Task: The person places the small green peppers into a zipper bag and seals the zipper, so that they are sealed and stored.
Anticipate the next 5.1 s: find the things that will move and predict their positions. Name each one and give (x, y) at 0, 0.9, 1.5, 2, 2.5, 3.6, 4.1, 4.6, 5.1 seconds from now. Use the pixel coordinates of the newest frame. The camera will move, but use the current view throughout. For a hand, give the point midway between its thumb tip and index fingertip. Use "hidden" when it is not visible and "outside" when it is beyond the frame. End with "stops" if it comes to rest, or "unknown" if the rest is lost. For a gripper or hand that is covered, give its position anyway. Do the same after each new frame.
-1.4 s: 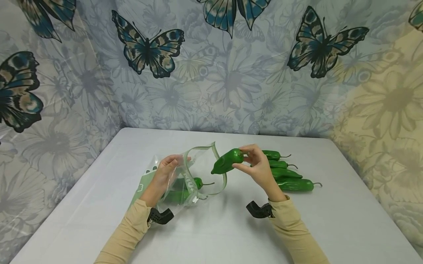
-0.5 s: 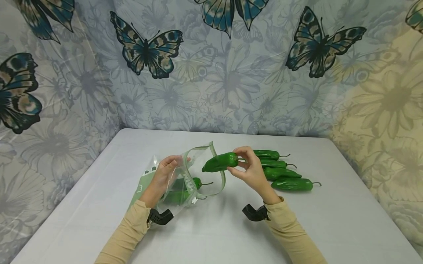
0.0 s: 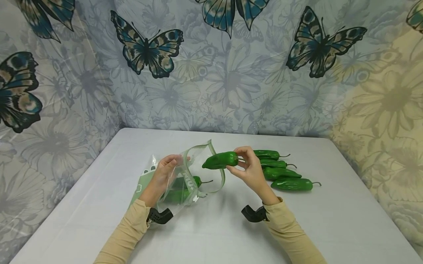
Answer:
green pepper: (221, 161) (216, 162) (214, 165) (214, 168) (212, 168) (210, 171) (206, 173) (204, 175) (203, 176)
right hand: (236, 160) (232, 162) (229, 166) (227, 168) (226, 168) (222, 171) (220, 175) (217, 177) (217, 180)

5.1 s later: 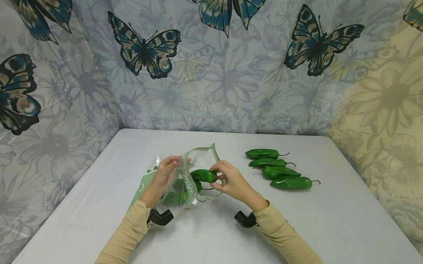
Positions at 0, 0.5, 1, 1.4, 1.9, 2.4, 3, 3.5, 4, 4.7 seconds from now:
green pepper: (202, 176) (200, 178) (199, 177) (197, 176) (195, 175) (193, 174) (189, 176) stops
right hand: (215, 179) (214, 181) (214, 180) (212, 178) (210, 177) (208, 175) (205, 175) (208, 173) stops

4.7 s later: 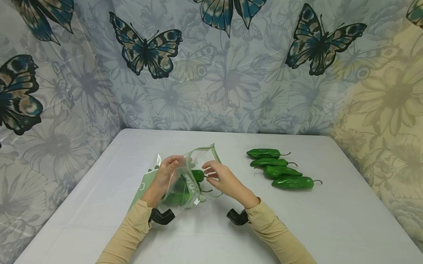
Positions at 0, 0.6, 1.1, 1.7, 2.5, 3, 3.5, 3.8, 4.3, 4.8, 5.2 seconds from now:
right hand: (210, 174) (211, 178) (212, 180) (210, 181) (219, 182) (230, 183) (235, 182) (235, 181) (241, 182) (248, 182) (257, 175)

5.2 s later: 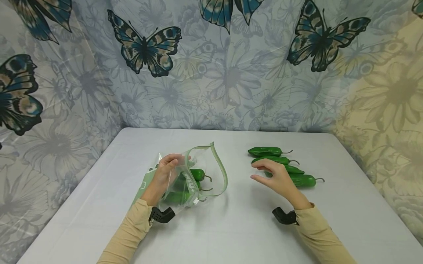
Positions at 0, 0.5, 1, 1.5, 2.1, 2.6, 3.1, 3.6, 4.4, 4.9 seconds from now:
right hand: (258, 174) (261, 177) (270, 175) (282, 171) (285, 176) (290, 176) (296, 176) (311, 175) (315, 179) (316, 180)

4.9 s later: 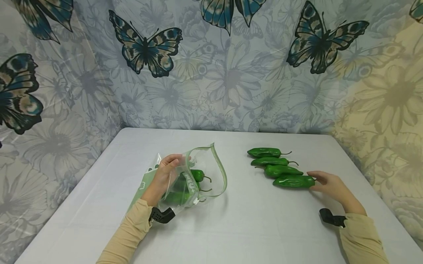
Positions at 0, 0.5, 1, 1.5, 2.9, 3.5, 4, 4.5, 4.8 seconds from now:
right hand: (315, 181) (314, 183) (313, 185) (312, 182) (315, 173) (313, 170) (309, 169) stops

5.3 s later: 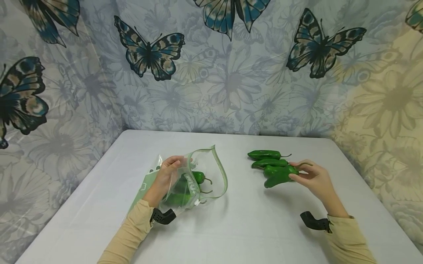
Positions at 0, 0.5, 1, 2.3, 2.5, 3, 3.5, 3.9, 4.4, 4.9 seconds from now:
green pepper: (281, 176) (274, 172) (270, 171) (255, 167) (253, 167) (246, 166) (239, 168) (232, 168) (222, 167) (215, 168)
right hand: (299, 173) (293, 170) (292, 171) (277, 163) (274, 162) (266, 161) (259, 163) (252, 162) (240, 160) (231, 161)

